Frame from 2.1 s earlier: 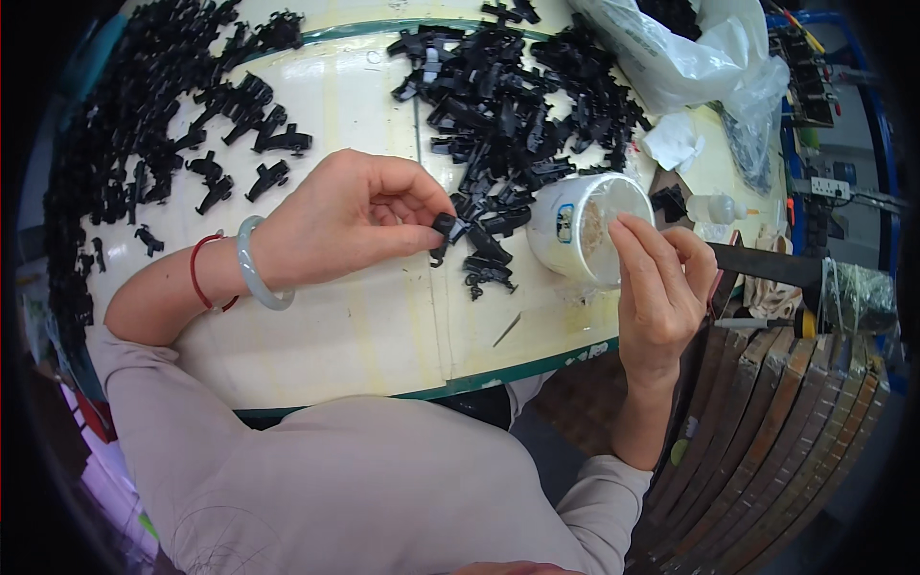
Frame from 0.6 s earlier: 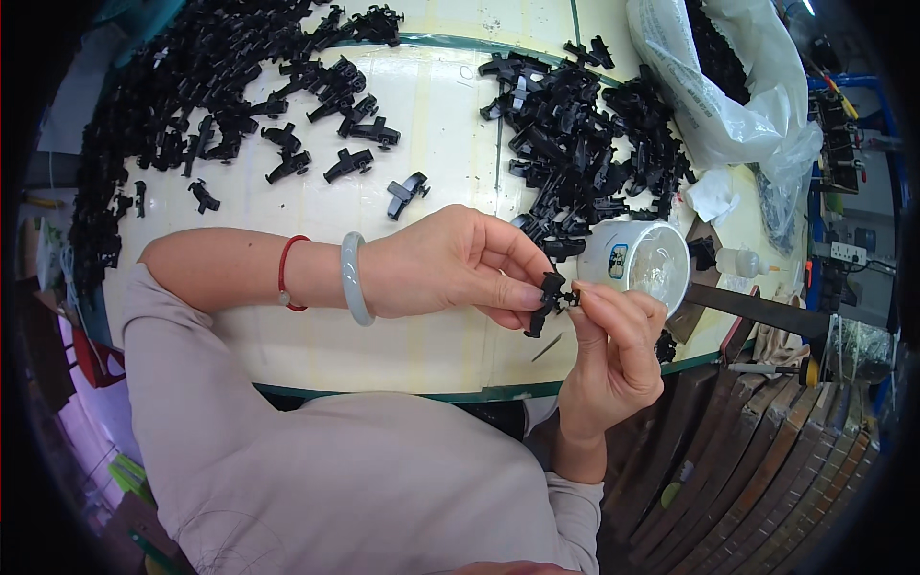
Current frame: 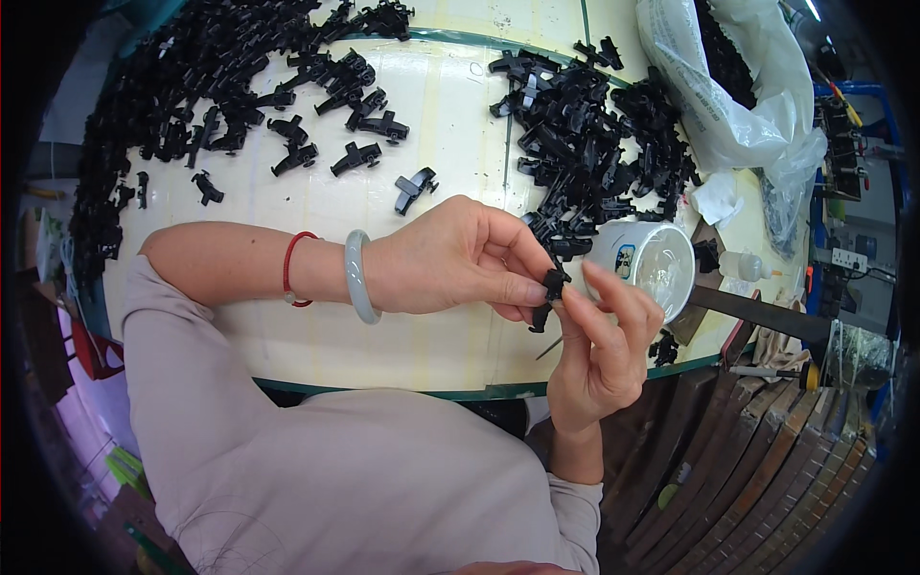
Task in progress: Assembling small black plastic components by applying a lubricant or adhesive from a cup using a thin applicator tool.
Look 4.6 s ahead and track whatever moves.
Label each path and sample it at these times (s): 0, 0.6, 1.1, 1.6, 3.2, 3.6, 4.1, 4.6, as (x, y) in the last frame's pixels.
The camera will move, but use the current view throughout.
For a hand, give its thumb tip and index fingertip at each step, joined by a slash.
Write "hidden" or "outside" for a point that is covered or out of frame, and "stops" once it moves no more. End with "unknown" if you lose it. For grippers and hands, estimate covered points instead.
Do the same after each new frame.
black plastic clip: (548, 298) (387, 168) hidden hidden (384, 170) stops
black plastic clip: hidden hidden hidden (520, 166) (566, 288) (571, 292) (568, 294) (415, 178)
small black plastic wheel: (561, 293) (402, 162) hidden hidden hidden hidden hidden hidden
small black plastic wheel: hidden (518, 297) (580, 348) (686, 308) (618, 300) (602, 296) (581, 291) (430, 166)
left hand: (537, 294)/(547, 282) (369, 161)/(384, 137) (517, 176)/(522, 151) (498, 159)/(513, 150) (551, 286)/(563, 271) (558, 288)/(566, 274) (548, 297)/(560, 282) (396, 186)/(413, 157)
right hand: (559, 302)/(572, 285) (524, 317)/(540, 304) (580, 360)/(583, 346) (678, 321)/(696, 305) (624, 311)/(631, 292) unknown

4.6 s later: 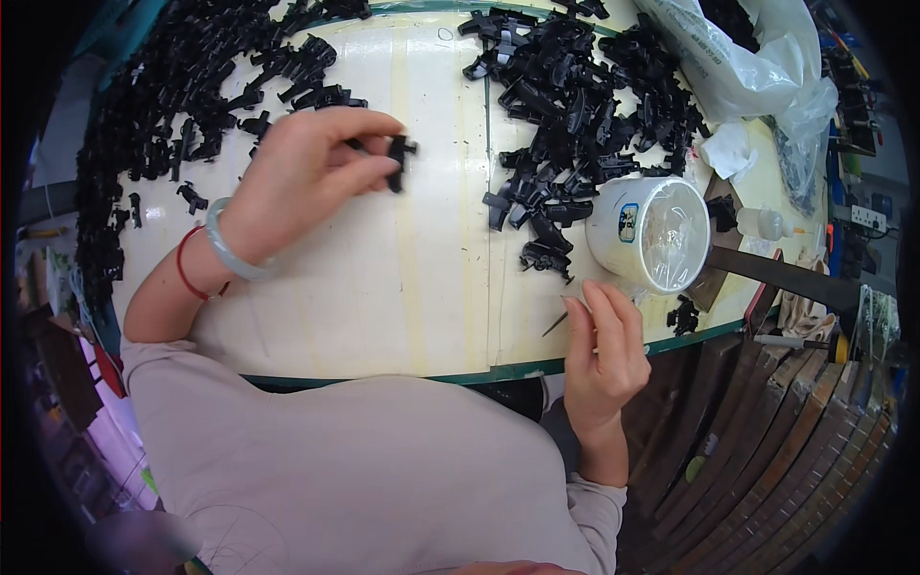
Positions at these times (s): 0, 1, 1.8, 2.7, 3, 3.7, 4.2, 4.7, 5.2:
black plastic clip: (398, 161) hidden (367, 150) (367, 150) (367, 150) hidden hidden hidden hidden
black plastic clip: hidden hidden (564, 223) (580, 286) (574, 285) (380, 152) stops
small black plastic wheel: hidden (668, 308) (661, 239) (604, 277) (590, 274) (394, 140) hidden hidden hidden
left hand: (378, 172)/(394, 140) (495, 143)/(514, 132) (550, 234)/(579, 212) (569, 282)/(587, 269) (561, 289)/(582, 272) (357, 160)/(374, 123) (520, 254)/(543, 238) (542, 251)/(540, 242) (529, 266)/(531, 252)
right hand: (568, 304)/(592, 285) (662, 320)/(679, 311) (672, 271)/(680, 242) (597, 293)/(619, 274) (589, 291)/(601, 280) (539, 285)/(550, 262) (553, 314)/(559, 296) (793, 48)/(789, 44) outside/(677, 1)

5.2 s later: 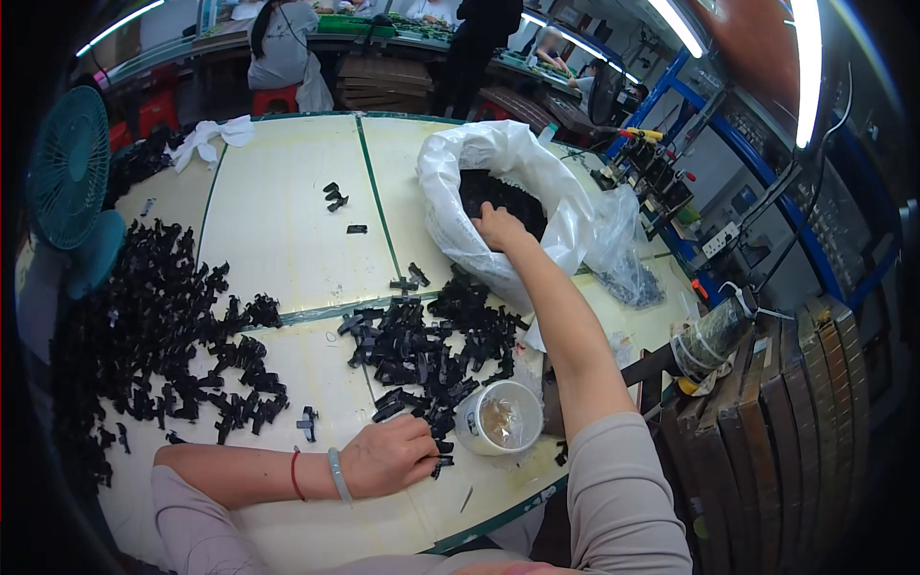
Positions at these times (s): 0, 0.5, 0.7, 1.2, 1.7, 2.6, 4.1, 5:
handful of small black wheels: hidden hidden (510, 211) (524, 210) (557, 249) (458, 493) (461, 478) (461, 478)
left hand: (433, 467)/(430, 458) (480, 259)/(416, 222) (476, 223)/(435, 221) (482, 243)/(434, 209) (490, 424)/(489, 356) (434, 523)/(447, 459) (444, 516)/(449, 479) (431, 511)/(448, 501)
right hand: (468, 223)/(486, 214) (506, 206)/(518, 212) (501, 188)/(504, 207) (517, 175)/(519, 196) (565, 193)/(553, 219) (454, 466)/(459, 465) (528, 450)/(452, 464) (494, 460)/(439, 438)

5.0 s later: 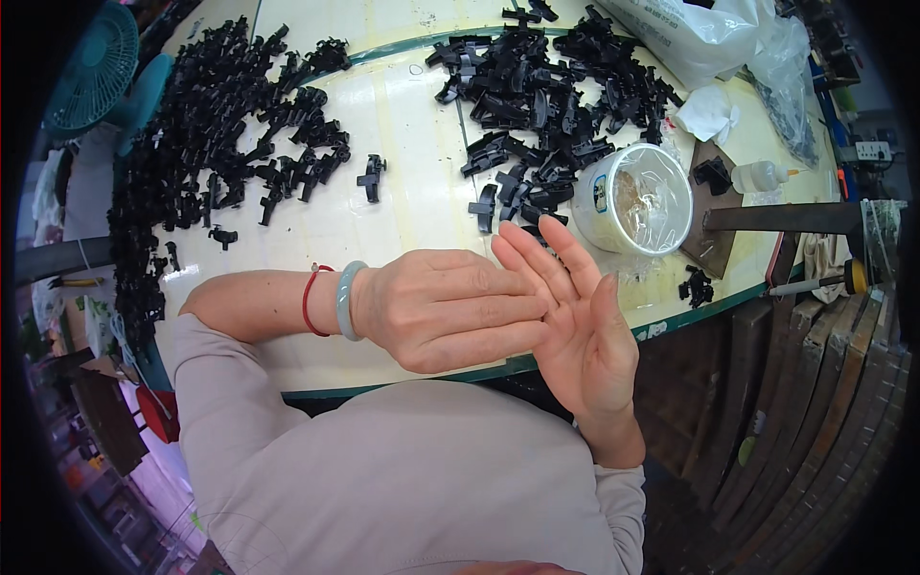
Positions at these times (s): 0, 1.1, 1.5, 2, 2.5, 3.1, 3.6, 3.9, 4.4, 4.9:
black plastic clip: hidden hidden hidden hidden (482, 208) (496, 209) (534, 237) (543, 249) (545, 261) (533, 246)
small black plastic wheel: hidden (526, 313) (507, 336) (668, 218) (665, 199) (654, 185) (675, 226) (619, 254) (560, 251) hidden
left hand: (508, 325)/(534, 317) (510, 312)/(550, 212) (488, 340)/(542, 249) (478, 225)/(496, 189) (484, 242)/(499, 196) (480, 218)/(502, 187) (518, 243)/(529, 233) (528, 254)/(541, 244) (525, 263)/(541, 256) (506, 248)/(521, 232)
right hand: (614, 270)/(544, 217) (533, 321)/(543, 307) (514, 353)/(515, 331) (681, 240)/(688, 216) (680, 227)/(678, 193) (670, 237)/(663, 188) (674, 240)/(680, 215) (616, 266)/(625, 240) (568, 263)/(569, 244) (556, 265)/(574, 231)

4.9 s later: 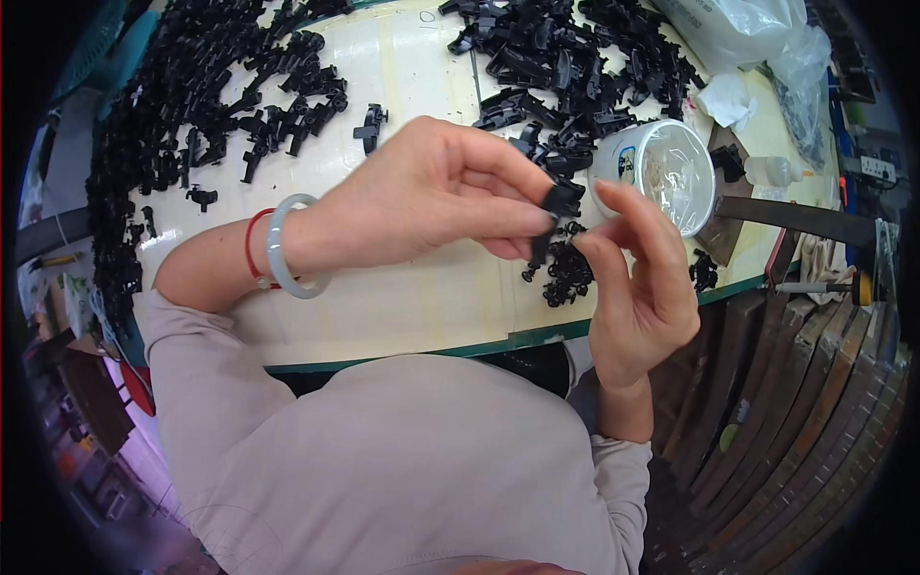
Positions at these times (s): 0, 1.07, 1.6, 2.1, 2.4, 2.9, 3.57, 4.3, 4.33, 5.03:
black plastic clip: (552, 220) hidden hidden hidden hidden (360, 172) stops
black plastic clip: hidden (532, 166) (526, 170) (538, 190) (561, 201) (583, 228) (584, 240) (403, 179) (399, 177) hidden
small black plastic wheel: hidden (656, 291) (678, 263) (667, 184) (669, 186) (615, 232) (603, 234) (421, 175) (417, 174) hidden
left hand: (523, 221)/(538, 203) (503, 172)/(532, 143) (498, 191)/(516, 166) (519, 208)/(564, 171) (545, 209)/(561, 185) (569, 227)/(584, 215) (569, 243)/(585, 229) (385, 177)/(398, 149) (376, 172)/(389, 142) (501, 151)/(508, 123)
right hand: (574, 243)/(601, 210) (650, 308)/(666, 290) (675, 275)/(689, 256) (679, 204)/(685, 179) (679, 204)/(684, 181) (611, 248)/(626, 223) (599, 248)/(613, 225) (540, 283)/(538, 252) (541, 283)/(536, 252) (646, 296)/(651, 270)

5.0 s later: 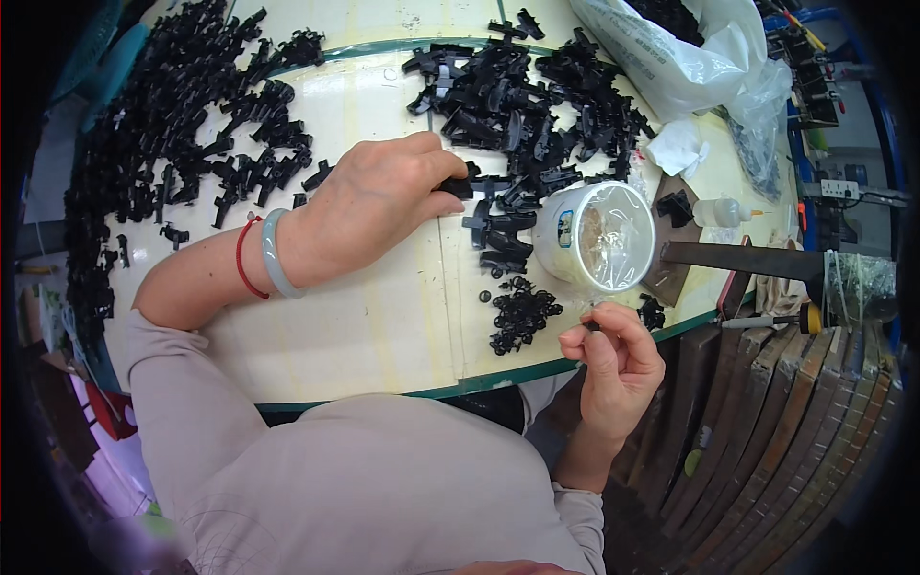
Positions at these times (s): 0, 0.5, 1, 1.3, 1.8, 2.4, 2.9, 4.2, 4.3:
black plastic clip: hidden hidden hidden hidden (451, 211) (518, 279) (521, 293) hidden hidden
small black plastic wheel: (592, 326) (632, 299) (617, 232) (612, 232) (642, 252) (546, 278) (535, 279) hidden hidden
pile of black plastic clips: (180, 118) (180, 118) (180, 118) (180, 118) (180, 118) (180, 118) (180, 118) (147, 146) (147, 143)
left hand: (451, 205)/(458, 178) (441, 208)/(455, 178) (433, 184)/(438, 153) (442, 183)/(437, 171) (438, 207)/(445, 196) (505, 273)/(511, 276) (504, 287)/(512, 285) (372, 174)/(375, 140) (354, 143)/(353, 113)
right hand: (589, 338)/(593, 314) (632, 313)/(642, 293) (625, 251)/(632, 232) (622, 246)/(626, 227) (636, 265)/(650, 248) (540, 295)/(554, 281) (531, 291)/(542, 282) (546, 333)/(545, 322) (556, 324)/(555, 313)

